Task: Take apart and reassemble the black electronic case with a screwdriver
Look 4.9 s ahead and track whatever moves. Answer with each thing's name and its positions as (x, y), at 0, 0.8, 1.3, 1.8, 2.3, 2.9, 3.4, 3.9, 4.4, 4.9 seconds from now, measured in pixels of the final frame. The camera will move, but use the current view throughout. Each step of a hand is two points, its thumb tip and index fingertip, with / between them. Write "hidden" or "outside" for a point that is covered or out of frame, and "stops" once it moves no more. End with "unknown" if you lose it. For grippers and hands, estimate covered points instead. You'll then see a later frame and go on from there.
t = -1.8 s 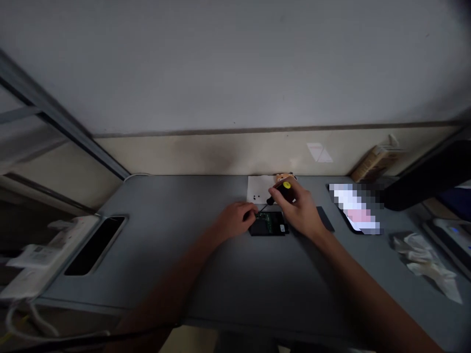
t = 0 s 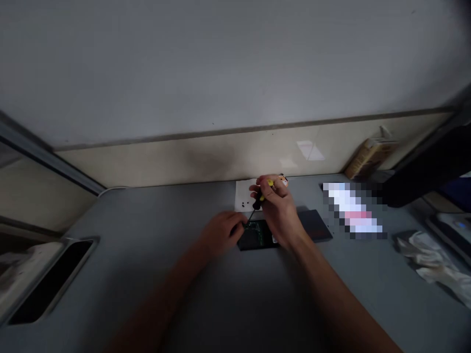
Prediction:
black and yellow screwdriver: (259, 202) (260, 207) (259, 207) (265, 203) (264, 200) (309, 228) (298, 229) (321, 199) (283, 199) (278, 200)
black case base with circuit board: (258, 235) (258, 235) (258, 235) (258, 235) (256, 235) (257, 233) (265, 236) (274, 236) (273, 237) (274, 233)
black case cover: (313, 227) (313, 227) (313, 227) (313, 227) (313, 227) (298, 231) (289, 235) (279, 231) (278, 233) (275, 229)
left hand: (239, 224)/(248, 226) (240, 223)/(248, 225) (236, 223)/(248, 225) (237, 223)/(248, 226) (237, 227)/(249, 227) (248, 249)/(253, 218) (261, 253)/(263, 224) (265, 257)/(267, 220) (264, 252)/(264, 224) (255, 230)/(259, 226)
right hand: (263, 178)/(263, 183) (260, 180)/(267, 190) (270, 178)/(261, 185) (282, 172)/(263, 187) (263, 179)/(263, 185) (311, 252)/(296, 221) (298, 254)/(285, 227) (313, 172)/(299, 185) (287, 186)/(281, 198) (281, 191)/(278, 200)

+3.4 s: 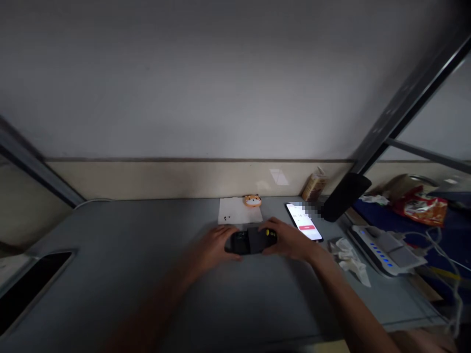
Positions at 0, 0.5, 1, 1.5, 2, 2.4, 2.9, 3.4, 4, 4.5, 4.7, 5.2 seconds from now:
black and yellow screwdriver: (265, 234) (275, 210) (255, 211) (252, 212) (262, 211) (261, 218) (261, 220) (249, 215) (266, 210) (273, 215) (271, 217) (267, 219)
black case cover: (258, 239) (252, 238) (251, 238) (249, 235) (246, 230) (246, 230) (247, 230) (246, 231) (238, 231) (241, 233) stops
left hand: (238, 256)/(240, 233) (240, 259)/(243, 229) (240, 254)/(241, 232) (234, 236)/(237, 234) (227, 225)/(229, 236) (226, 234)/(233, 227) (228, 235)/(234, 236) (227, 238)/(235, 238) (220, 236)/(226, 237) (235, 236)/(243, 236) stops
right hand: (264, 252)/(256, 233) (270, 193)/(264, 201) (258, 202)/(255, 211) (254, 205)/(252, 213) (268, 198)/(264, 209) (263, 202)/(263, 214) (263, 203)/(263, 215) (251, 209)/(250, 215) (271, 199)/(270, 206) (275, 203)/(277, 207) (273, 203)/(275, 208) (269, 204)/(270, 211)

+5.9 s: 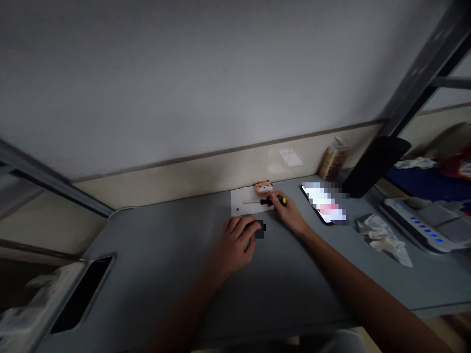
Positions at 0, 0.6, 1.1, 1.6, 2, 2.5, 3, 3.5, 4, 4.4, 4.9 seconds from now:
black and yellow screwdriver: (266, 201) (267, 202) (275, 199) (278, 196) (279, 203) (272, 206) (270, 202) (258, 207) (261, 204) (285, 202) (296, 202)
black case base with circuit board: (255, 229) (251, 230) (259, 234) (260, 229) (258, 225) (257, 224) (258, 225) (256, 224) (264, 222) stops
black case cover: (255, 227) (251, 224) (259, 229) (262, 233) (258, 223) (257, 222) (258, 224) (256, 223) (265, 220) stops
left hand: (250, 233)/(261, 229) (239, 229)/(240, 222) (244, 226)/(248, 224) (249, 235)/(251, 224) (241, 217)/(243, 234) (235, 223)/(242, 216) (233, 227)/(246, 222) (229, 226)/(241, 219) (253, 235)/(265, 224) (245, 231)/(262, 226) (250, 233)/(262, 214)
right hand: (269, 193)/(266, 200) (274, 190)/(266, 200) (282, 183)/(275, 196) (289, 179)/(279, 194) (288, 181)/(281, 198) (277, 188)/(273, 202) (276, 187)/(270, 200) (262, 199)/(258, 206) (266, 194)/(260, 204) (292, 189)/(288, 199) (304, 189)/(298, 199)

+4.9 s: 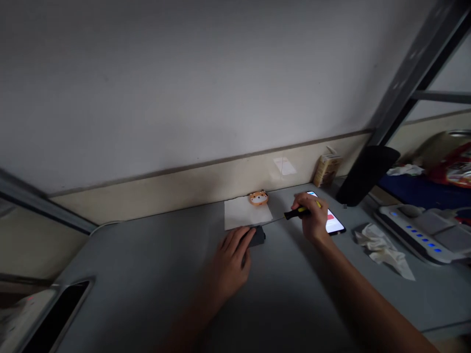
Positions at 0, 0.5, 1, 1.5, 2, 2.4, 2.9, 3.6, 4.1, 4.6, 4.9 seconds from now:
black and yellow screwdriver: (291, 214) (290, 216) (264, 216) (273, 209) (296, 212) (284, 239) (282, 243) (268, 251) (269, 249) (277, 232) (279, 226)
black case base with circuit board: (255, 237) (257, 238) (267, 244) (271, 247) (256, 241) stops
black case cover: (256, 235) (258, 236) (269, 243) (272, 245) (257, 238) stops
left hand: (244, 249)/(256, 227) (245, 248)/(259, 226) (259, 256)/(268, 236) (258, 264)/(271, 242) (245, 242)/(244, 229) (243, 237)/(243, 235) (243, 238)/(243, 237) (239, 235)/(244, 230) (242, 242)/(248, 242) (253, 250)/(252, 250) (241, 240)/(241, 243)
right hand: (299, 200)/(294, 211) (296, 202)/(292, 212) (267, 200)/(267, 214) (279, 192)/(276, 206) (306, 184)/(298, 208) (270, 222)/(285, 243) (269, 228)/(278, 251) (261, 235)/(264, 256) (264, 227)/(267, 253) (284, 204)/(277, 226) (289, 200)/(280, 219)

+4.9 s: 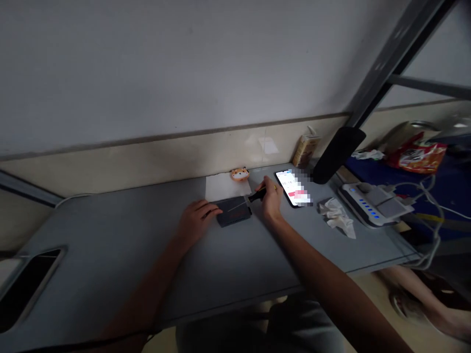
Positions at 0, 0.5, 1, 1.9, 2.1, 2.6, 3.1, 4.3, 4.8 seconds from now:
black and yellow screwdriver: (255, 197) (257, 196) (266, 189) (257, 192) (255, 192) (252, 203) stops
black case base with circuit board: (233, 213) (232, 212) (233, 211) (222, 229) stops
black case cover: (233, 211) (232, 210) (233, 210) (222, 228) stops
left hand: (219, 210)/(220, 213) (221, 186)/(219, 189) (225, 209)/(223, 202) (215, 205)/(231, 202) (216, 205)/(229, 204) (216, 208)/(229, 210) (228, 210)/(235, 210) (225, 210)/(234, 212) (223, 211)/(235, 213)
right hand: (265, 174)/(256, 191) (267, 174)/(259, 191) (279, 169)/(268, 184) (263, 174)/(256, 192) (261, 176)/(255, 192) (256, 182)/(251, 202) stops

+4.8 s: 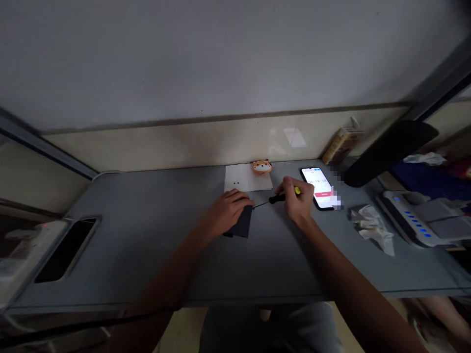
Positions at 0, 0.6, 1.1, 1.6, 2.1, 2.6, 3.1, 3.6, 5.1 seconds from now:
black and yellow screwdriver: (277, 198) (285, 195) (294, 188) (297, 185) (292, 191) (288, 199) (300, 194) (295, 193) (275, 204)
black case base with circuit board: (238, 224) (239, 224) (235, 219) (235, 219) (247, 220) (254, 211) (253, 210) (250, 211) (241, 211)
black case cover: (240, 222) (239, 223) (235, 217) (235, 217) (249, 219) (256, 210) (257, 210) (257, 210) (265, 206)
left hand: (243, 204)/(255, 207) (252, 205)/(254, 207) (238, 182)/(235, 187) (235, 202)/(236, 194) (245, 229)/(249, 205) (249, 223)/(248, 202) (253, 225)/(249, 200) (244, 229)/(245, 200) (236, 224)/(246, 192)
right hand: (283, 175)/(276, 197) (299, 169)/(286, 189) (311, 162)/(295, 182) (317, 162)/(299, 180) (299, 169)/(291, 190) (285, 177)/(286, 201) (303, 168)/(298, 193) (300, 169)/(295, 192) (284, 184)/(274, 206)

